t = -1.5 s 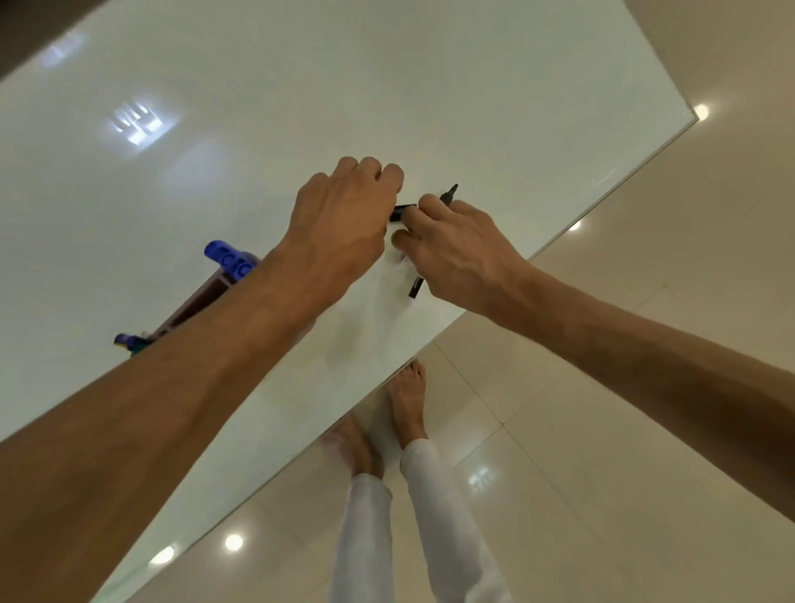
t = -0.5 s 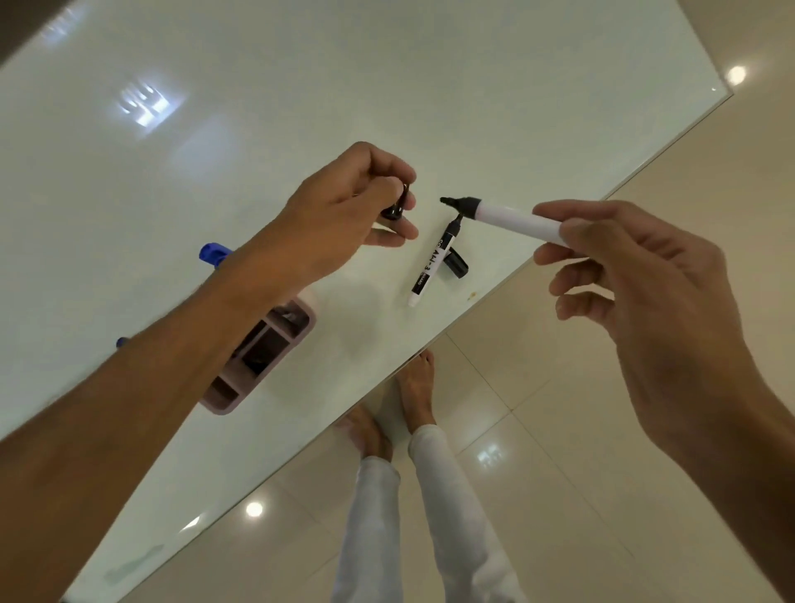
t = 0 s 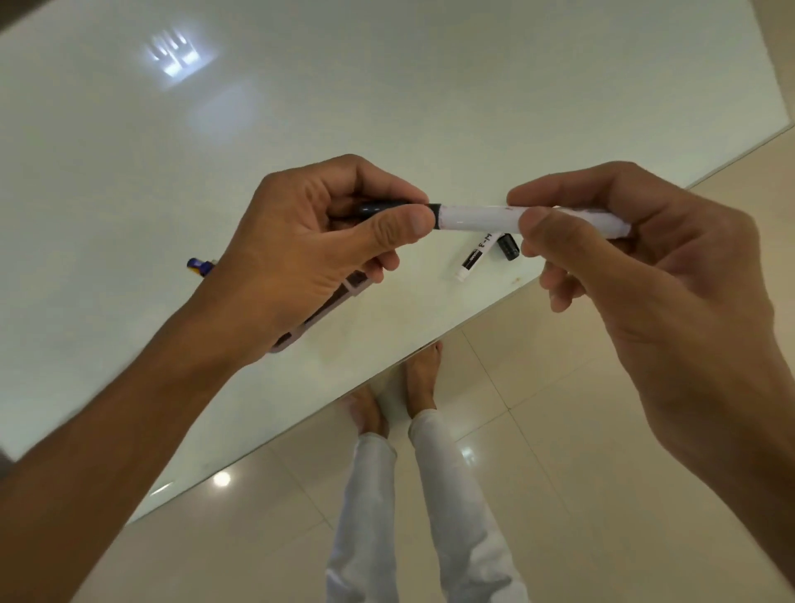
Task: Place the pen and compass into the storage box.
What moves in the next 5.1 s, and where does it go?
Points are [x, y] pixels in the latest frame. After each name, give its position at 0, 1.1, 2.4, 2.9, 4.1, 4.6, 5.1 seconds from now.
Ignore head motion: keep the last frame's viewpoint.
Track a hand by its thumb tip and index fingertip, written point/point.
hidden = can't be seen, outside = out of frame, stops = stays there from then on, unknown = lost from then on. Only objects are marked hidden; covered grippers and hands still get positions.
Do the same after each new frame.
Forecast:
white marker with black tip: [503, 220] [259, 254] [249, 257] stops
white marker with black tip: [479, 252] [479, 252] [785, 149] [660, 266] [381, 358] [321, 290] [264, 225]
black marker cap: [395, 213] hidden [215, 268] stops
black marker cap: [508, 246] [508, 246] [508, 246] [451, 246] [282, 355] [270, 273] [273, 195]
left hand: [420, 216]/[420, 207] [193, 214]/[171, 230] [530, 251]/[500, 214] [432, 224]/[441, 239] [295, 297]/[298, 360] [192, 255]/[241, 297] [213, 264]/[213, 234]
right hand: [541, 217]/[526, 207] [524, 226]/[509, 211] [712, 145]/[732, 143] [621, 266]/[613, 257] [350, 386]/[333, 368] [297, 302]/[329, 289] [236, 220]/[248, 209]

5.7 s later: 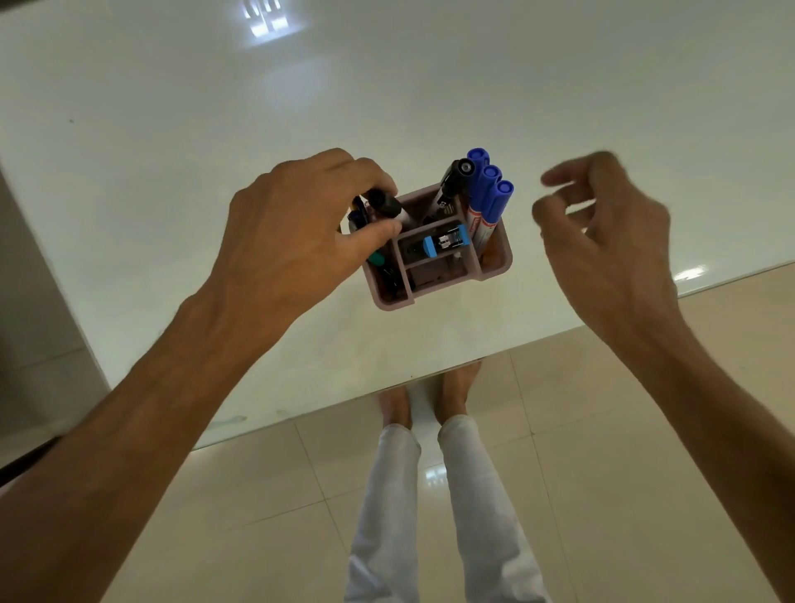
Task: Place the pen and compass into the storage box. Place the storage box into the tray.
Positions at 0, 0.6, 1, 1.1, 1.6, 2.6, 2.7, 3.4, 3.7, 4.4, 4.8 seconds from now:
white marker with black tip: [397, 214] [537, 247] stops
black marker cap: [383, 201] [539, 230] stops
mauve pen organizer box: [435, 246] [485, 279] [715, 374] [768, 386] [744, 338] [568, 251] [541, 238] stops
gray perforated plastic tray: hidden hidden hidden hidden [346, 317] [346, 317] [346, 317] [339, 261] [351, 295] [389, 457] [317, 318]
left hand: [399, 216]/[389, 186] [332, 229]/[357, 246] [548, 331]/[548, 331] [590, 356]/[588, 338] [618, 408]/[617, 395] [372, 522]/[374, 514] [353, 512]/[354, 503] [273, 304]/[265, 294] [288, 358]/[288, 348] outside [164, 444]/[149, 405]
right hand: [537, 211]/[540, 185] [571, 282]/[553, 265] outside/[792, 363] outside [787, 354]/[775, 345] unknown

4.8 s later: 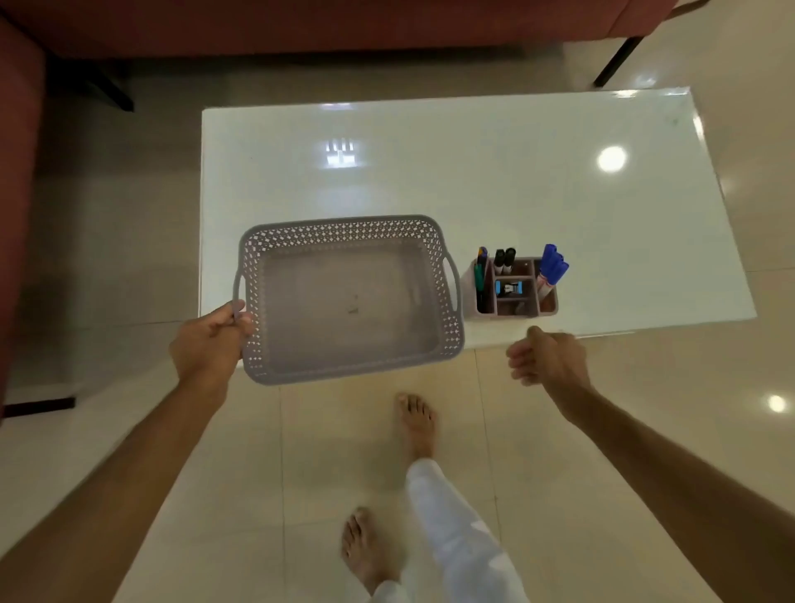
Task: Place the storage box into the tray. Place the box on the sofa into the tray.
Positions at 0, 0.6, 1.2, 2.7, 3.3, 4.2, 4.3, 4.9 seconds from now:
mauve pen organizer box: [514, 287] [518, 272] [325, 288] [282, 306] stops
gray perforated plastic tray: [350, 300] [352, 273] [341, 280] stops
left hand: [251, 320]/[242, 304] [251, 286]/[247, 277] [254, 289]/[248, 287] unknown
right hand: [540, 335]/[525, 343] [556, 272]/[541, 263] [350, 274]/[337, 261] unknown

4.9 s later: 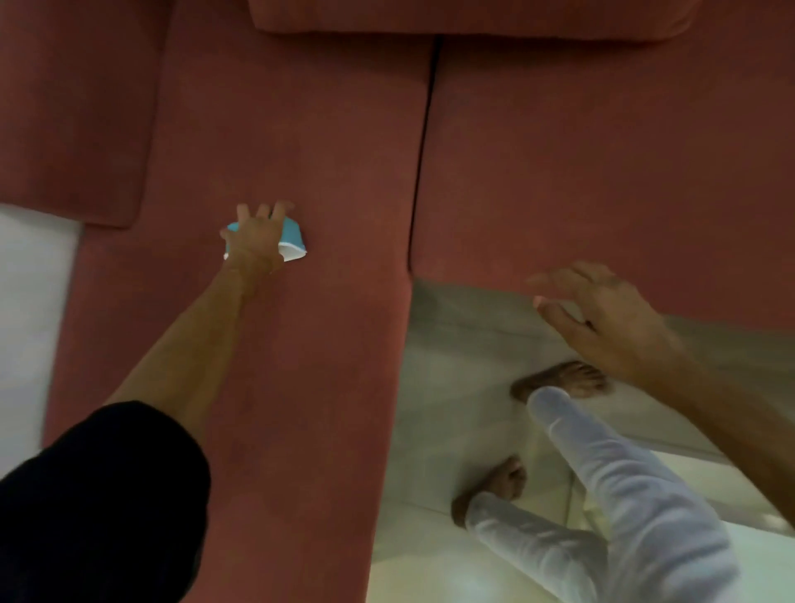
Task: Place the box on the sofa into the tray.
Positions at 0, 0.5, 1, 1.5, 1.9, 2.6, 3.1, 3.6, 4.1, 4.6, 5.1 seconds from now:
teal box with white lid: [268, 241] [657, 375] outside outside outside outside outside stops
left hand: [270, 269]/[281, 221] [667, 376]/[634, 357] outside outside outside outside outside outside outside outside outside
right hand: [544, 302]/[534, 287] [703, 397]/[711, 384] outside outside outside outside outside outside outside outside outside

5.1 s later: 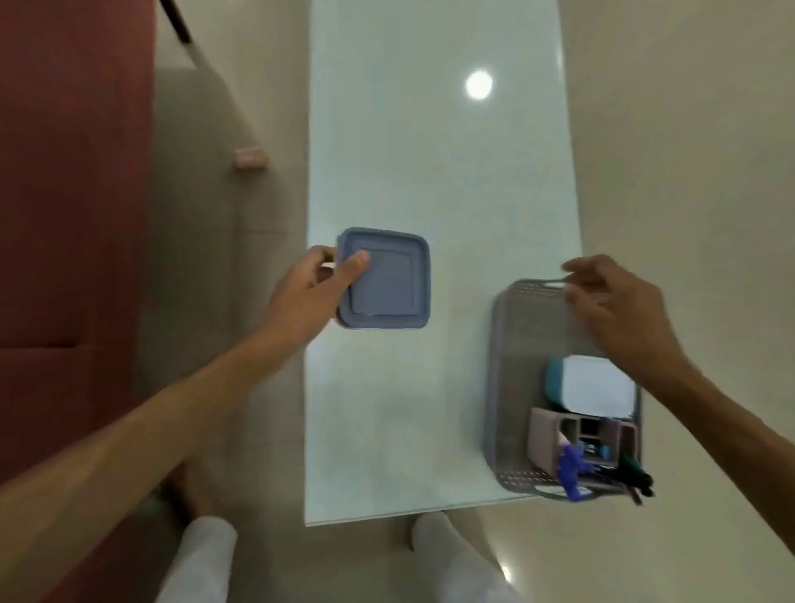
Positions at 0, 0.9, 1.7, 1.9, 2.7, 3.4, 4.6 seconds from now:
gray perforated plastic tray: [562, 388] [562, 388] [532, 384] [530, 381] [535, 372] stops
square box with blue-gray lid: [384, 279] [601, 324] [535, 319] [564, 320] stops
small pink box: [250, 159] [250, 159] [250, 159] [250, 159] [250, 159] hidden [275, 136]
left hand: [379, 257]/[367, 274] [571, 325]/[544, 305] [514, 322]/[493, 314] [541, 324]/[524, 316] [220, 220]/[218, 174] [206, 247]/[189, 225] [205, 259]/[204, 243]
right hand: [584, 297]/[581, 279] [657, 349]/[638, 338] [626, 365]/[612, 348] [620, 368]/[606, 347] [320, 221]/[321, 199] [220, 188]/[204, 153] [300, 161]/[306, 139]

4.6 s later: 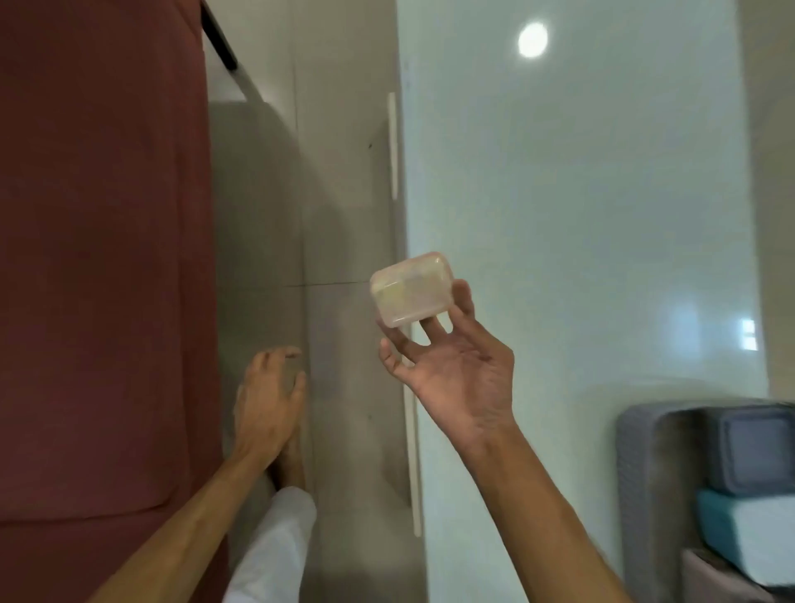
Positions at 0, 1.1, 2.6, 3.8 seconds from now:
small pink box: [412, 290] [715, 527] outside outside
left hand: [303, 379]/[299, 356] [693, 589]/[631, 540] outside outside
right hand: [445, 319]/[452, 288] [679, 581]/[657, 519] [682, 594]/[700, 589] [773, 402]/[753, 409]

